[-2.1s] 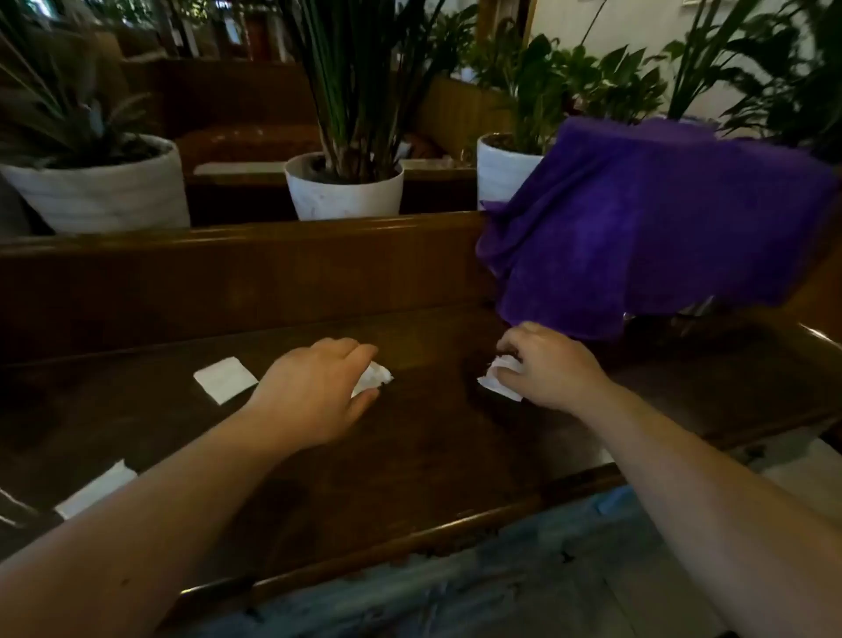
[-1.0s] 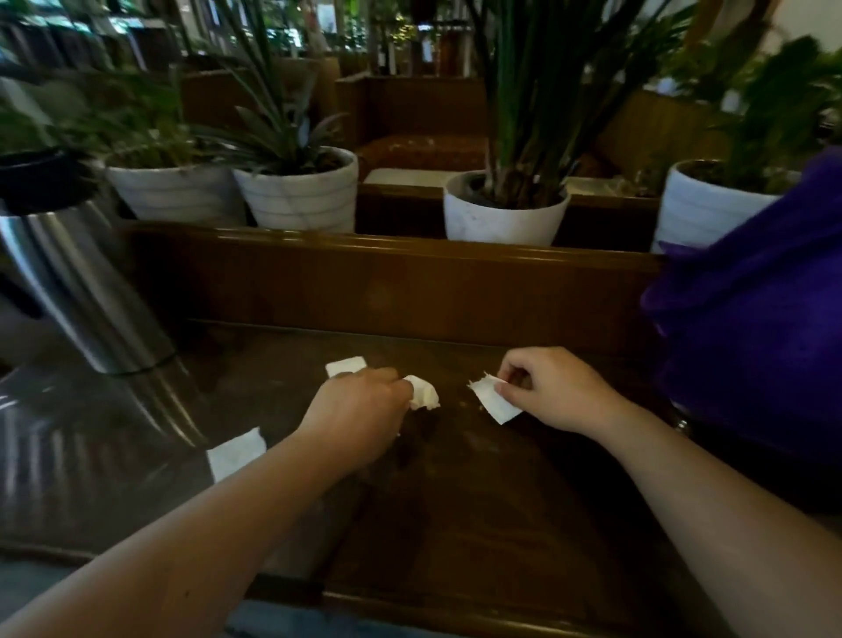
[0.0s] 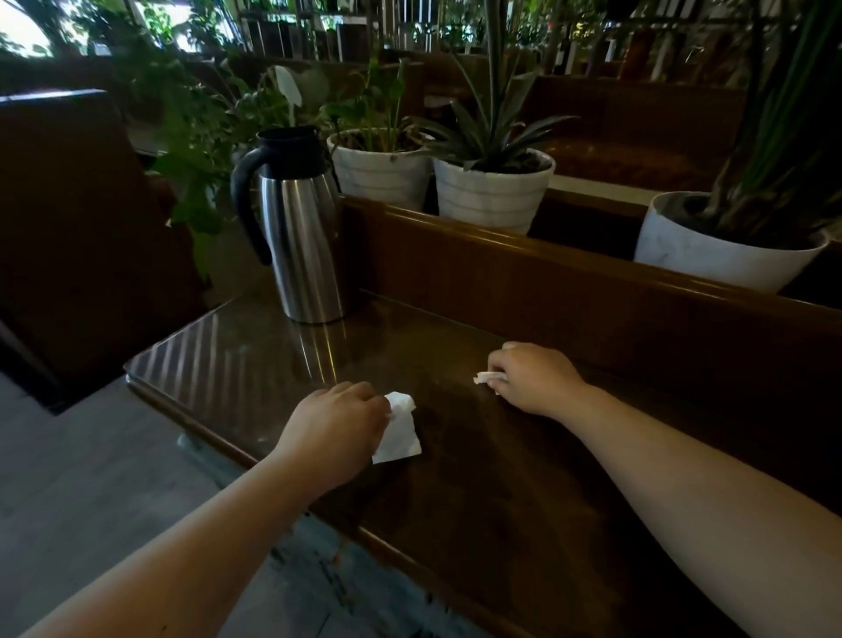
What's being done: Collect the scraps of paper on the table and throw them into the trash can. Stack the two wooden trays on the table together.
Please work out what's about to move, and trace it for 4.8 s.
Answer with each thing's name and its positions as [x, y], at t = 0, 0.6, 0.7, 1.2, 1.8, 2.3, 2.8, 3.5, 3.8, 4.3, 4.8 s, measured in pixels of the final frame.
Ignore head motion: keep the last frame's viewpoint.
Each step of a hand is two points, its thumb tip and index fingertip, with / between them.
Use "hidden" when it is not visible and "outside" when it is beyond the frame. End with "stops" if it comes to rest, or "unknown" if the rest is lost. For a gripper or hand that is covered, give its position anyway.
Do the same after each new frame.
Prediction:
crumpled white paper scrap: [400, 403] [431, 418] [455, 415] [697, 601] outside outside outside outside hidden hidden hidden
white paper scrap: [489, 376] [503, 396] [514, 408] outside outside hidden outside hidden hidden hidden hidden
left hand: [392, 412]/[394, 408] [426, 420]/[431, 410] [449, 417]/[454, 410] [694, 612]/[702, 592] outside outside outside outside outside outside unknown
right hand: [485, 378]/[487, 377] [495, 392]/[500, 394] [505, 403]/[509, 404] outside unknown

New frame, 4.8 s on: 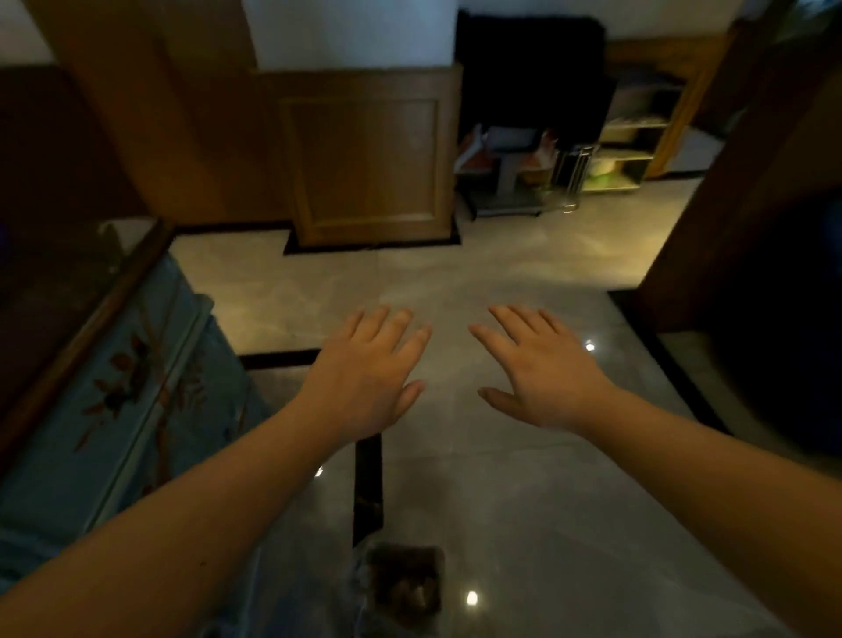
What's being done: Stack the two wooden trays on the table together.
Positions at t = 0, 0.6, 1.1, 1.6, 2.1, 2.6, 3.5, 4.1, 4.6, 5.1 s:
left hand: [422, 386]/[422, 324] outside outside outside outside outside outside outside outside outside
right hand: [477, 389]/[474, 320] outside outside outside outside outside outside outside outside outside

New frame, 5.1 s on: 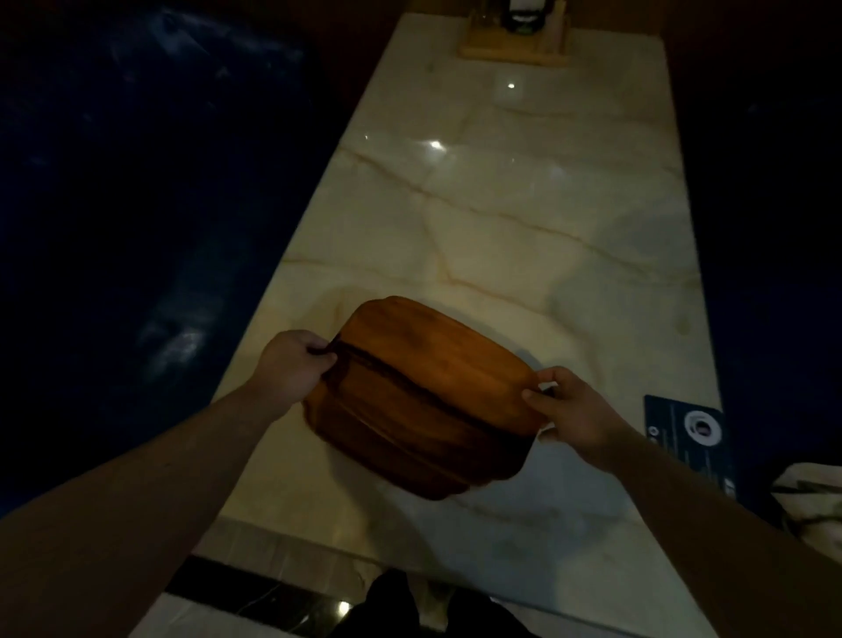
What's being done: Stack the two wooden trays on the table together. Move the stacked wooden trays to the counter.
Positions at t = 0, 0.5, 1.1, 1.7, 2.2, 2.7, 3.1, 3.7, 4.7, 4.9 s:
wooden tray with dark stripe: [432, 388] [391, 406] [395, 410] [396, 411] [396, 365] [278, 342] outside hidden hidden hidden
plain wooden tray: [388, 463] hidden hidden hidden [386, 432] [311, 436] outside hidden hidden hidden
left hand: [334, 350]/[334, 349] [302, 388]/[299, 395] [302, 389]/[298, 398] [336, 357]/[330, 359] [295, 320]/[296, 323] [49, 398]/[71, 370] unknown
right hand: [522, 391]/[525, 386] [472, 404]/[479, 389] [476, 418]/[484, 399] [467, 432]/[473, 446] [499, 366]/[492, 364] [426, 269]/[394, 261] outside unknown

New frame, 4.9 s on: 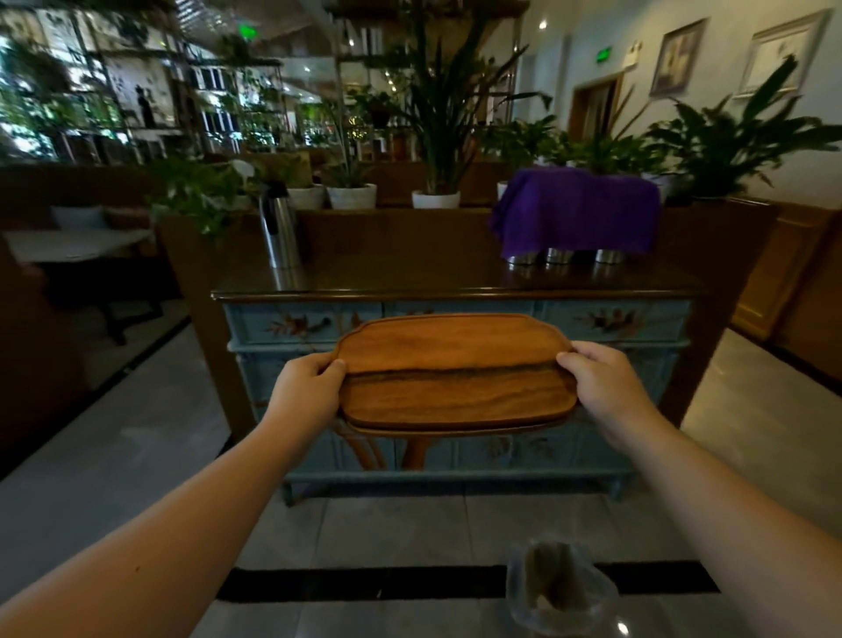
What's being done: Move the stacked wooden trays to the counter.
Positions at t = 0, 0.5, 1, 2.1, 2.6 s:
wooden tray with dark stripe: [455, 371] [396, 279] [415, 258] stops
plain wooden tray: [455, 433] [392, 314] [413, 283] [411, 274] [413, 276]
left hand: [343, 355]/[364, 364] [327, 258]/[339, 265] [365, 243]/[372, 246] [379, 254]/[379, 256] [381, 256]/[379, 257]
right hand: [560, 348]/[541, 363] [465, 273]/[453, 285] [463, 253]/[464, 269] [441, 253]/[445, 259] [441, 254]/[450, 260]

